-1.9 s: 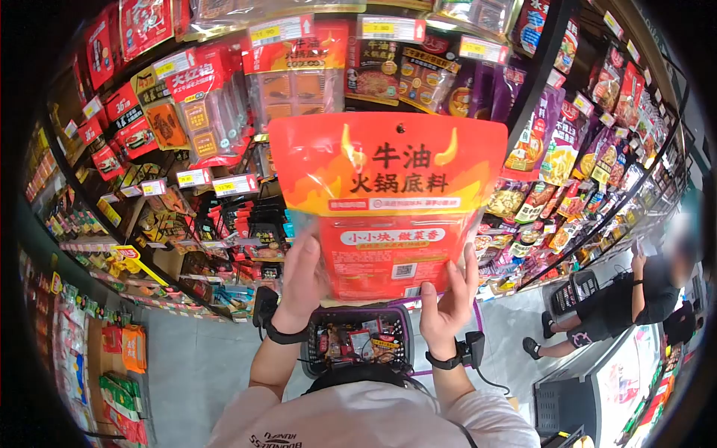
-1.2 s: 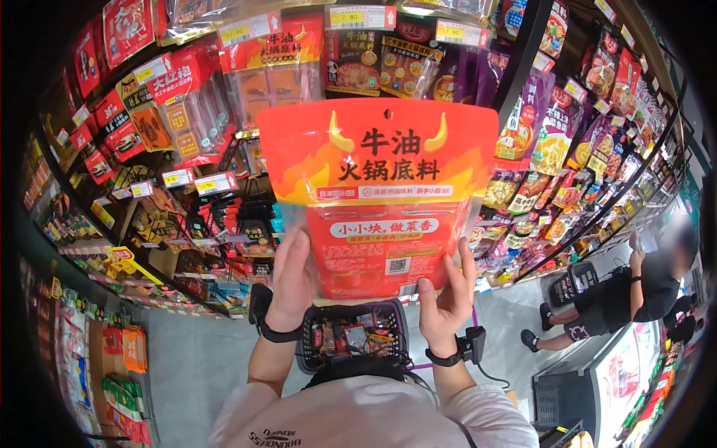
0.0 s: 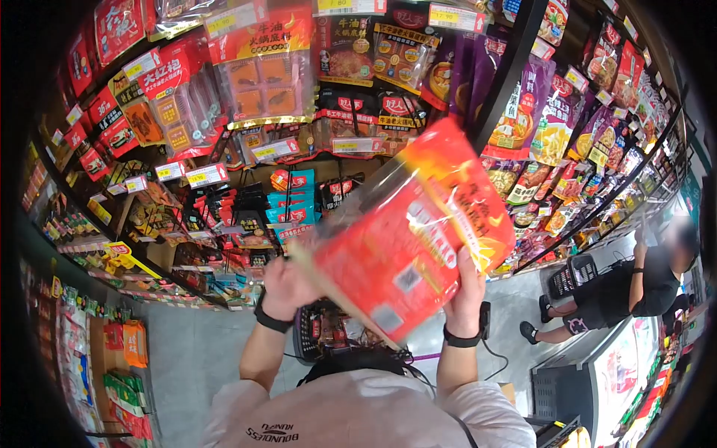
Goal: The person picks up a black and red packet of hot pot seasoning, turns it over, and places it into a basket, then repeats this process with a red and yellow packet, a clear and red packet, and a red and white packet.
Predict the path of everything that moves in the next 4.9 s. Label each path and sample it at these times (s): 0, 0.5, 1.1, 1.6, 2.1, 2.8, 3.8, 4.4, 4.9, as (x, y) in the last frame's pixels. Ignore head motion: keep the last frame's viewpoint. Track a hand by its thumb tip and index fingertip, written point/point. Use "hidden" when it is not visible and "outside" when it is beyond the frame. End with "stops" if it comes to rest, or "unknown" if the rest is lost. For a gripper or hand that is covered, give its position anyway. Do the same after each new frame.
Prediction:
red and yellow hot pot seasoning packet: (406, 235) (380, 178) (380, 194) (358, 223) (338, 210) (359, 217) (361, 234) (347, 227) (343, 293)
left hand: (291, 264)/(343, 235) (304, 225)/(310, 197) (302, 255)/(298, 217) (359, 304)/(346, 259) (309, 274)/(297, 238) (313, 279)/(305, 240) (316, 310)/(298, 243) (294, 312)/(283, 251) (322, 314)/(321, 302)
right hand: (461, 252)/(456, 230) (441, 272)/(437, 227) (459, 235)/(456, 213) (361, 274)/(358, 230) (414, 285)/(409, 265) (420, 284)/(444, 249) (427, 317)/(454, 286) (424, 318)/(450, 283) (383, 300)/(420, 263)

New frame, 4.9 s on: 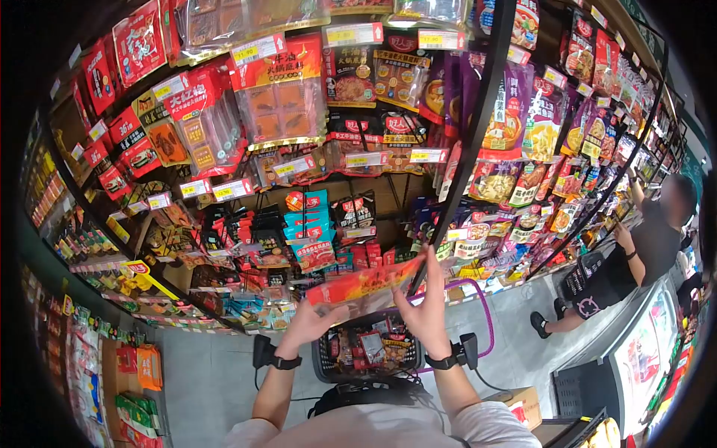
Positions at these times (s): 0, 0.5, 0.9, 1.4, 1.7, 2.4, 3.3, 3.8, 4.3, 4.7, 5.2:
red and yellow hot pot seasoning packet: (364, 289) (362, 343) (369, 343) (354, 342) stops
red and yellow hot pot seasoning packet: (281, 95) (281, 95) (281, 95) (281, 95) (281, 95) (274, 97) (276, 146) (309, 152) (346, 140) (379, 136) (401, 129)
left hand: (346, 307)/(345, 298) (340, 337)/(339, 329) (319, 357)/(320, 356) (311, 351)/(314, 353) (312, 330)/(317, 331) (291, 328)/(300, 328) (284, 316)/(291, 315) (343, 251)/(322, 196) (307, 195)/(317, 169) (325, 184)/(328, 158) (344, 159)/(354, 147)
right hand: (401, 288)/(431, 248) (372, 326)/(369, 322) (369, 326)/(374, 328) (305, 264)/(299, 260) (320, 106)/(333, 87) (290, 120)/(300, 108) (319, 169)/(324, 148) (323, 253)/(331, 211) (405, 226)/(434, 193) (424, 234)/(456, 205) (446, 220)/(482, 184)

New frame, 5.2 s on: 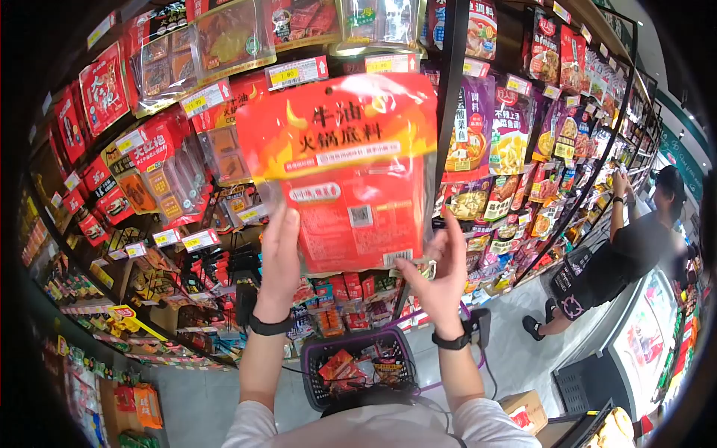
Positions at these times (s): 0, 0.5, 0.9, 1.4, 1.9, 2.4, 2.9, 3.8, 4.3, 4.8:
red and yellow hot pot seasoning packet: (345, 176) (342, 153) (341, 185) (372, 226) (410, 257) (385, 221) (362, 318) (367, 362) (332, 364) (332, 364)
left hand: (291, 214)/(302, 197) (268, 186)/(291, 163) (261, 222)/(279, 193) (275, 244)/(298, 218) (291, 259)/(321, 230) unknown
right hand: (402, 263)/(438, 221) (423, 232)/(423, 202) (429, 268)/(424, 243) (450, 285)/(438, 260) (470, 298)/(457, 273) (464, 292)/(449, 269) (394, 325)/(392, 300) (370, 366)/(376, 364) (302, 280)/(294, 278) (282, 137)/(283, 127)

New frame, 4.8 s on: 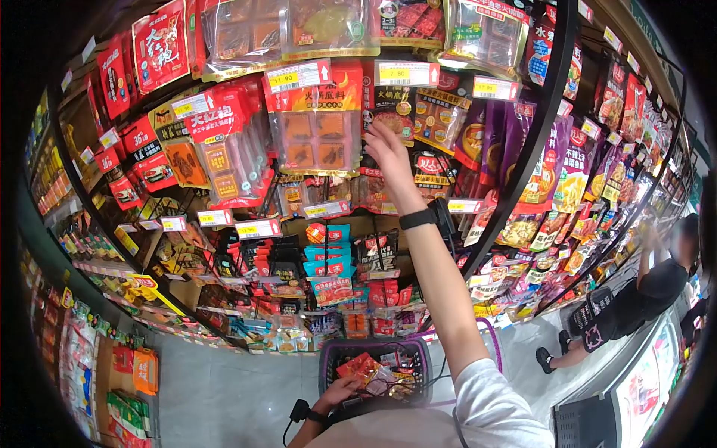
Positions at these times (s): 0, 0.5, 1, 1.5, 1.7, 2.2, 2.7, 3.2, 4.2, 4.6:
red and yellow hot pot seasoning packet: (316, 121) (315, 127) (308, 155) (350, 269) (381, 276) (388, 306) (409, 295) (399, 287) (397, 304) (392, 307)
left hand: (359, 382)/(362, 382) (350, 378)/(356, 378) (339, 372)/(347, 374) (333, 366)/(341, 367) (321, 347)/(329, 346) (358, 341)/(358, 328) (371, 334)/(371, 322) (424, 352)/(408, 312) (356, 345)/(365, 326) (354, 350)/(358, 331)
right hand: (374, 137)/(372, 126) (327, 137)/(333, 130) (350, 149)/(344, 139) (394, 276)/(393, 257) (416, 293)/(417, 277) (418, 327)/(420, 310) (440, 348)/(435, 318) (409, 355)/(416, 326) (440, 365)/(443, 355) (438, 368)/(439, 360)

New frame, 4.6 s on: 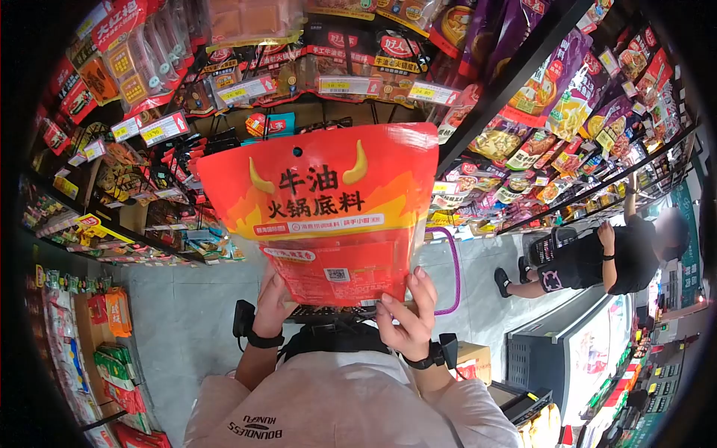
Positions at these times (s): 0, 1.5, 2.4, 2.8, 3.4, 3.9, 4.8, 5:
red and yellow hot pot seasoning packet: (325, 218) (363, 208) (374, 173) (412, 149) (384, 190) (396, 211) (355, 198) (358, 193)
left hand: (276, 275)/(285, 248) (311, 298)/(287, 271) (332, 260)/(313, 220) (366, 227)/(345, 181) (406, 282)/(389, 235) (407, 321)/(405, 273) (345, 319)/(337, 265) (353, 319)/(344, 265)
right hand: (382, 306)/(382, 298) (369, 298)/(351, 256) (386, 268)/(380, 240) (425, 250)/(427, 208) (421, 279)/(457, 259) (434, 299)/(473, 279) (453, 306)/(478, 285) (452, 308)/(480, 283)

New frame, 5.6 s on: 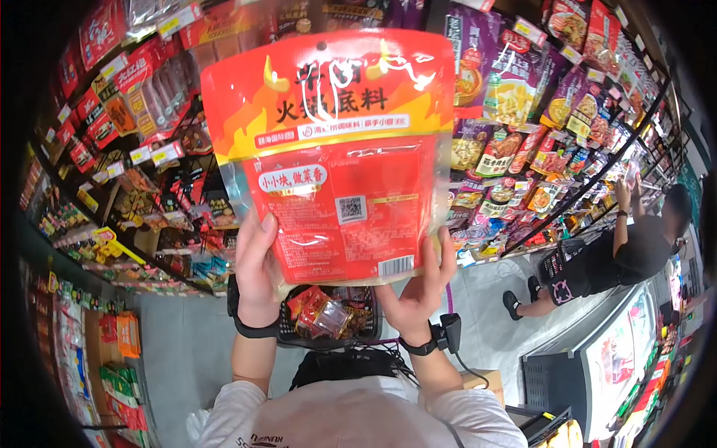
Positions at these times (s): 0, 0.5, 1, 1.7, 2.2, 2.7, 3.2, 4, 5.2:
red and yellow hot pot seasoning packet: (334, 160) (322, 184) (308, 295) (319, 305) (305, 305) stops
red and yellow hot pot seasoning packet: (227, 36) (227, 36) (227, 36) (227, 36) (227, 36) (222, 50) (206, 56) (182, 133) (194, 121)
left hand: (261, 218)/(276, 184) (282, 238)/(290, 207) (289, 299)/(294, 289) (297, 322)/(296, 311) (264, 299)/(275, 298) (236, 284)/(246, 284) (229, 279)/(235, 278) (223, 270)/(228, 268) (173, 172)/(193, 149)
right hand: (379, 275)/(424, 239) (381, 275)/(411, 234) (346, 301)/(344, 286) (329, 307)/(327, 300) (240, 118)/(237, 107) (233, 59)/(246, 52) (224, 53)/(228, 53) (213, 128)/(217, 121) (235, 201)/(224, 169)

